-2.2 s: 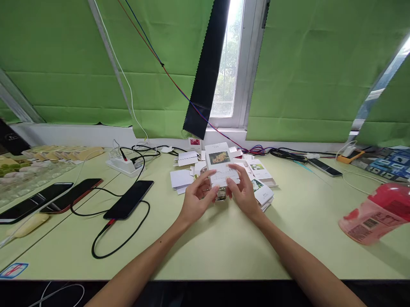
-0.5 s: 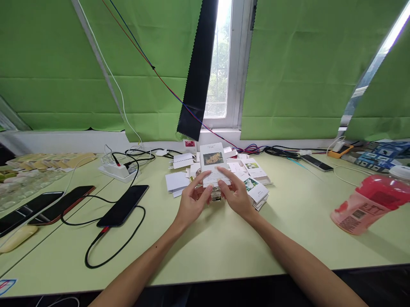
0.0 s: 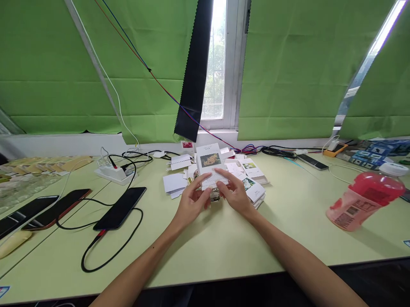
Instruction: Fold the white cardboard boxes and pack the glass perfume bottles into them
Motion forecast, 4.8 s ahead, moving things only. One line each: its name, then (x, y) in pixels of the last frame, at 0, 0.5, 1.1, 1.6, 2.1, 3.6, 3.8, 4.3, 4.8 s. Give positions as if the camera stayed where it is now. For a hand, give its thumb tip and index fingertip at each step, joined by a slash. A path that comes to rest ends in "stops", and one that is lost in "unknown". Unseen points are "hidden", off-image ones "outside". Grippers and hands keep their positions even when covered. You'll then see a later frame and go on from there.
left hand: (213, 187)/(212, 174) (213, 186)/(211, 175) (212, 186)/(210, 175) (212, 186)/(210, 176) (211, 186)/(209, 176) (208, 183)/(209, 179) (208, 183)/(209, 179) (207, 182)/(208, 179) (203, 182)/(209, 180)

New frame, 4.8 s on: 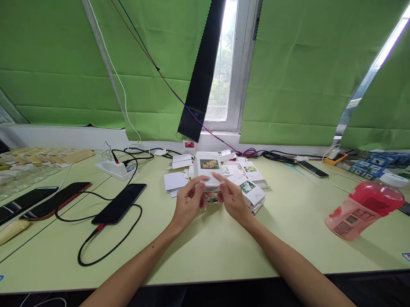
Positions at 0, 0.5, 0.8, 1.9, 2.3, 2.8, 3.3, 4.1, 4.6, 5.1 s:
white box with flower picture: (209, 169) (212, 165) (214, 164) (229, 170) (232, 168) (239, 167) stops
left hand: (205, 181)/(211, 181) (203, 181)/(202, 168) (203, 180)/(200, 172) (211, 192)/(213, 189) (208, 186)/(209, 187) (177, 181)/(182, 173) (172, 195)/(174, 179) (168, 192)/(171, 181) (168, 183)/(172, 178) (164, 175)/(169, 168)
right hand: (221, 182)/(211, 174) (222, 181)/(220, 166) (220, 182)/(228, 162) (211, 186)/(232, 162) (220, 178)/(243, 160) (228, 174)/(251, 158) (228, 175)/(253, 160) (235, 176)/(248, 163) (216, 194)/(209, 194) (216, 197)/(209, 198)

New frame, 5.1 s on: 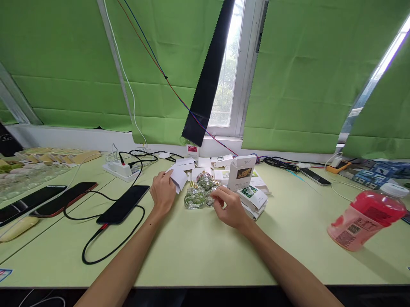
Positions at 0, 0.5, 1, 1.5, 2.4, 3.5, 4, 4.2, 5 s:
plain white folding box: (177, 178) (186, 165) (209, 177) (213, 179) (217, 178) (206, 184) stops
left hand: (168, 178)/(172, 171) (166, 178)/(173, 163) (189, 187)/(198, 176) (205, 197)/(203, 184) (216, 203)/(208, 182) (212, 195)/(201, 186) (212, 197)/(202, 184) (213, 197)/(202, 183) (214, 191)/(202, 184)
right hand: (217, 200)/(211, 201) (217, 198)/(210, 192) (219, 191)/(214, 191) (229, 188)/(220, 181) (222, 192)/(217, 187) (215, 201)/(200, 191) (213, 203)/(200, 190) (212, 203)/(200, 191) (214, 204)/(203, 184)

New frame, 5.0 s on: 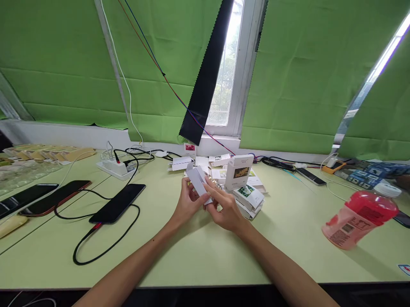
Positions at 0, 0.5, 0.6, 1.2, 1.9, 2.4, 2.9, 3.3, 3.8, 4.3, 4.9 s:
left hand: (210, 191)/(199, 183) (210, 189)/(198, 183) (210, 189)/(197, 183) (207, 187)/(197, 181) (208, 187)/(195, 178) (207, 186)/(195, 178) (204, 185)/(194, 178) (205, 186)/(195, 178) stops

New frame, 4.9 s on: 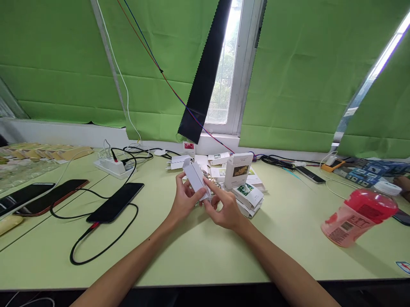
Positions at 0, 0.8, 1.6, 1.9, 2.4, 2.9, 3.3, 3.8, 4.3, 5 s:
plain white folding box: (196, 179) (195, 179) (207, 184) (211, 187) (212, 187) (212, 187) (213, 187) stops
left hand: (206, 186)/(191, 177) (209, 189)/(190, 178) (216, 207)/(199, 181) (216, 212)/(202, 184) (216, 211)/(203, 184) (217, 211)/(204, 184) (217, 211)/(204, 183) (217, 210)/(205, 183) stops
right hand: (206, 201)/(203, 176) (209, 202)/(202, 179) (209, 197)/(211, 170) (202, 202)/(211, 170) (202, 202)/(212, 170) (203, 200)/(210, 172) (203, 199)/(210, 175) stops

